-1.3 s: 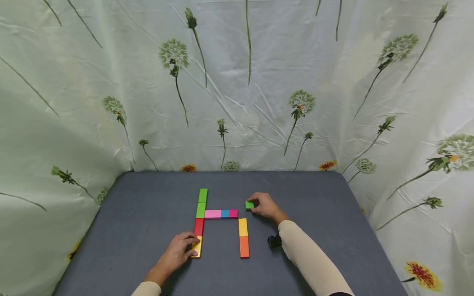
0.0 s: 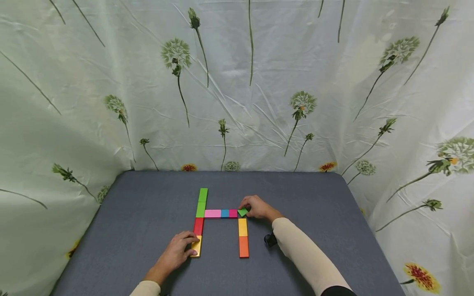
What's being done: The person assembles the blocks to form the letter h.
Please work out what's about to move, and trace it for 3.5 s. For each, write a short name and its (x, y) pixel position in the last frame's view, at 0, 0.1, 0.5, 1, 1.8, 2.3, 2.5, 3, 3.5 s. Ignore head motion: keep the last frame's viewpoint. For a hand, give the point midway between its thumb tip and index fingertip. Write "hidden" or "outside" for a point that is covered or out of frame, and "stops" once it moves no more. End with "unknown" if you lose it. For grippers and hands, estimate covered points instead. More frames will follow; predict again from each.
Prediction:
right hand: (241, 214) (241, 214) (241, 214) (241, 215) (239, 228) (240, 249) stops

